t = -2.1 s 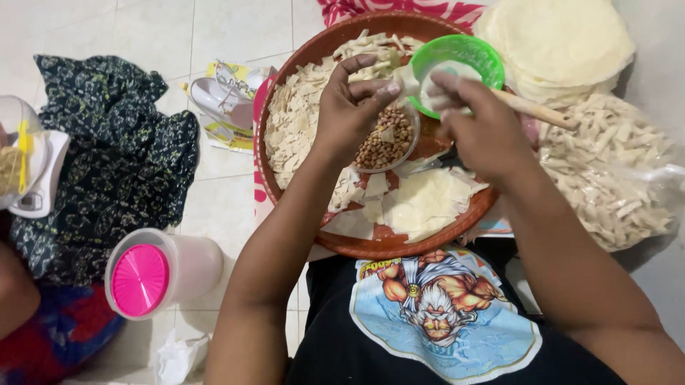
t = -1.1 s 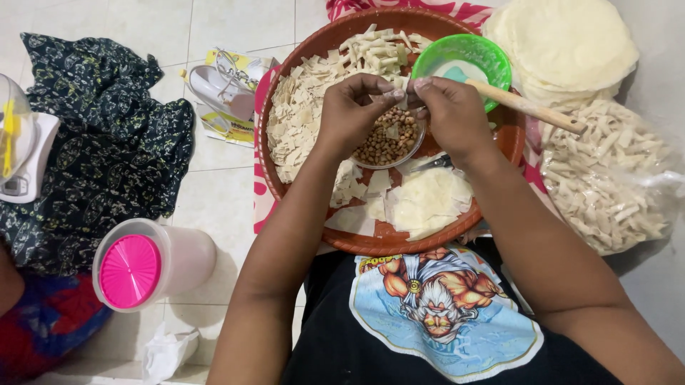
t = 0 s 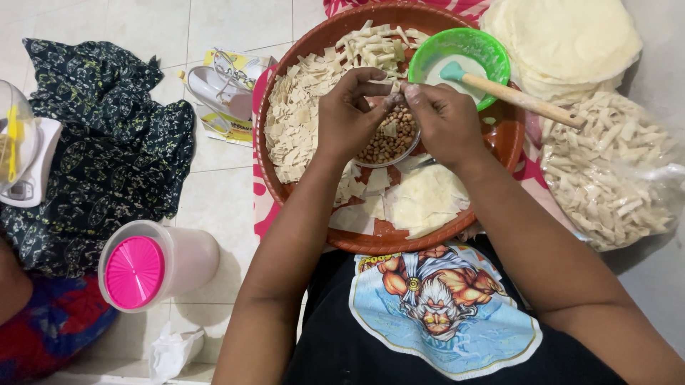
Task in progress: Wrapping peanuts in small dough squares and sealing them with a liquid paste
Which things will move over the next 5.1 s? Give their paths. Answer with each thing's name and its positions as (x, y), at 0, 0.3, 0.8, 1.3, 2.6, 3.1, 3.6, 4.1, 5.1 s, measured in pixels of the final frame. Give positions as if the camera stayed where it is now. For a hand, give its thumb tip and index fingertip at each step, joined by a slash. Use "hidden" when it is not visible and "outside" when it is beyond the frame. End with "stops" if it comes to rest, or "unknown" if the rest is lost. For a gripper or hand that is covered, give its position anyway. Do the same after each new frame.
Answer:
small dough wrapper roll: (397, 90) (398, 96) (396, 98) (399, 100) (391, 86) (374, 8) (387, 21) (400, 33) (400, 33)
left hand: (394, 105)/(381, 77) (398, 112)/(392, 84) (393, 114)/(388, 91) (391, 110)/(385, 95) (368, 94)/(357, 74) (364, 131)/(372, 117) (355, 139)/(377, 127) (361, 130)/(372, 117) (367, 143)/(374, 130)
right hand: (410, 94)/(408, 104) (401, 104)/(404, 94) (404, 101)/(407, 86) (405, 101)/(405, 96) (418, 94)/(420, 81) (391, 18)/(389, 5) (422, 66)/(410, 62) (417, 174)/(415, 177) (425, 188)/(427, 186)

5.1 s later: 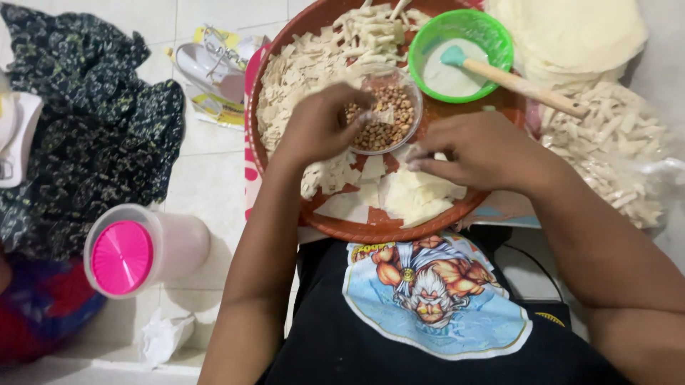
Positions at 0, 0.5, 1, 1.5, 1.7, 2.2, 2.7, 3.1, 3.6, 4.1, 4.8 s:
thin dough square: (412, 163) (399, 128) (404, 125) (356, 122) (356, 111) (350, 84) (329, 75) (333, 73) (339, 73) (342, 69) (339, 60)
left hand: (363, 120)/(371, 107) (369, 189)/(389, 151) (380, 148)/(376, 146) (332, 116)/(330, 119) (333, 102)/(325, 97) (328, 62)/(339, 66) (324, 80)/(311, 56) (324, 73)/(327, 65) (331, 73)/(329, 63) (336, 78)/(331, 65) (326, 70)/(332, 62)
right hand: (421, 167)/(423, 165) (396, 104)/(392, 106) (426, 90)/(425, 96) (425, 154)/(420, 147) (428, 159)/(419, 163) (399, 128)/(396, 125) (373, 111)/(371, 109) (369, 77)/(366, 68) (362, 84)/(358, 74) (352, 89)/(356, 79) (346, 98)/(355, 80)

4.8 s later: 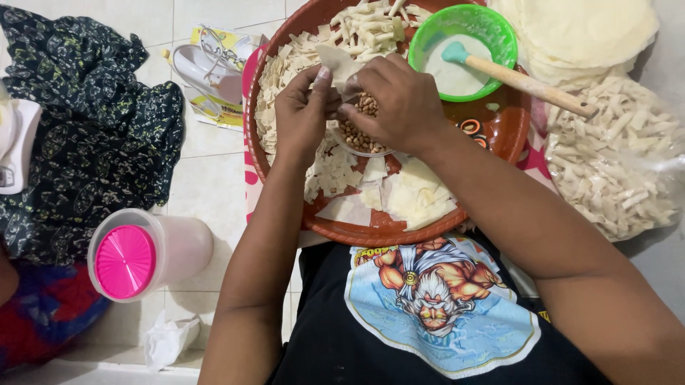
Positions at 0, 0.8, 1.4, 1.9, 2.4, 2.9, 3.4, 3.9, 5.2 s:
thin dough square: (339, 66) (341, 63) (348, 72) (354, 81) (354, 78) (366, 76) (372, 66) (363, 70) (346, 82)
left hand: (327, 77)/(333, 68) (314, 78)/(327, 65) (332, 80)/(337, 68) (341, 90)/(344, 77) (346, 91)/(346, 79) (353, 102)/(351, 82) (359, 106)/(356, 89) (350, 82)/(371, 95) (328, 77)/(337, 75)
right hand: (347, 104)/(356, 87) (356, 95)/(359, 81) (359, 90)/(361, 80) (374, 86)/(374, 78) (364, 80)/(365, 72) (372, 61)/(370, 55) (380, 49)/(379, 36) (371, 62)/(371, 55) (354, 104)/(355, 102)

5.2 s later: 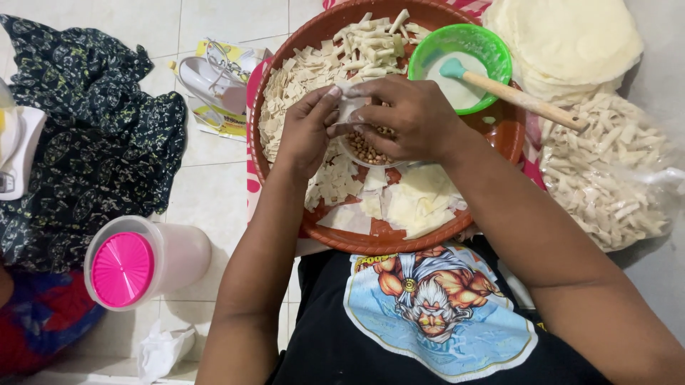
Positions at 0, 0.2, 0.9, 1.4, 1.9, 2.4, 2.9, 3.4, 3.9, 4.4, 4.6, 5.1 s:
thin dough square: (350, 98) (350, 96) (382, 156) (358, 152) (387, 143) (386, 140) (387, 139) (396, 150) (396, 145) (393, 148) stops
clear plastic tub of peanuts: (378, 126) (378, 126) (378, 126) (402, 156) stops
left hand: (333, 93)/(340, 91) (330, 94)/(339, 90) (368, 160)/(366, 147) (346, 156)/(346, 149) (373, 149)/(372, 139) (372, 153)/(372, 141) (368, 152)/(371, 139) (384, 173)/(385, 144) (388, 166)/(384, 146) (387, 164)/(379, 147) (385, 162)/(375, 146) (388, 165)/(374, 140)
right hand: (358, 119)/(359, 117) (357, 117)/(360, 114) (404, 138)/(403, 126) (426, 183)/(424, 172) (401, 163)/(398, 155) (398, 163)/(395, 159) (394, 167)/(397, 156) (399, 161)/(403, 156) (397, 156)/(399, 150) (395, 159)/(396, 151) (394, 164)/(397, 149) (402, 156)/(403, 148)

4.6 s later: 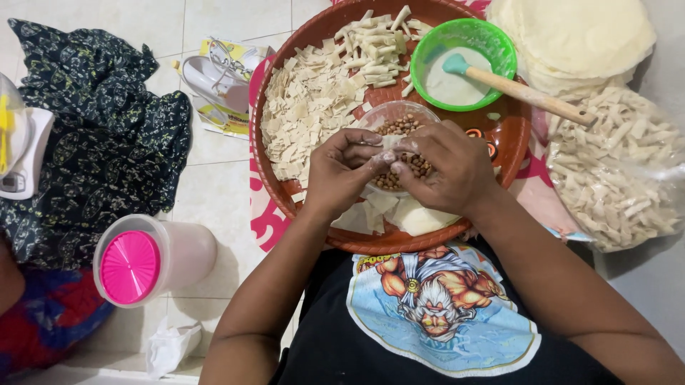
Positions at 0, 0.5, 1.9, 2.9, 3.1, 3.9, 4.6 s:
thin dough square: (391, 143) (394, 145) (398, 141) (380, 123) (382, 127) (391, 129) (393, 123)
left hand: (386, 156)/(375, 140) (389, 159)/(374, 134) (390, 156)/(372, 131) (359, 122)/(350, 92) (364, 127)/(353, 97) (375, 131)/(361, 107) (382, 130)/(364, 116)
right hand: (395, 158)/(397, 143) (403, 150)/(404, 142) (401, 150)/(406, 143) (403, 105)/(396, 85) (391, 127)/(389, 119) (400, 118)/(404, 118) (397, 123)/(402, 124)

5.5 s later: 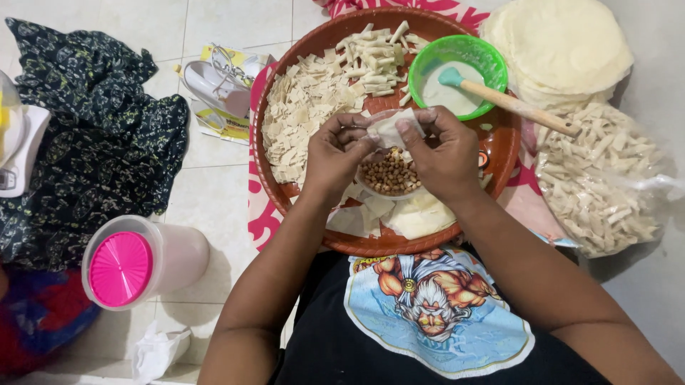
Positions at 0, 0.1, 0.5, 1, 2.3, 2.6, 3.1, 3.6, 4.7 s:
thin dough square: (393, 128) (394, 128) (394, 126) (378, 135) (379, 159) (386, 144) (399, 140) (382, 133) (375, 125)
left hand: (374, 138)/(365, 124) (374, 140)/(366, 123) (369, 136)/(364, 120) (371, 141)/(366, 109) (366, 136)/(362, 118) (362, 132)/(365, 121) (390, 165)/(394, 151) (373, 142)/(378, 136) (373, 141)/(372, 129)
right hand: (405, 121)/(408, 121) (406, 119)/(410, 119) (415, 111)/(428, 98) (384, 142)/(386, 133) (385, 144)/(387, 135) (396, 135)/(399, 127) (412, 124)/(415, 116) (406, 123)/(410, 116) (389, 140)/(388, 130)

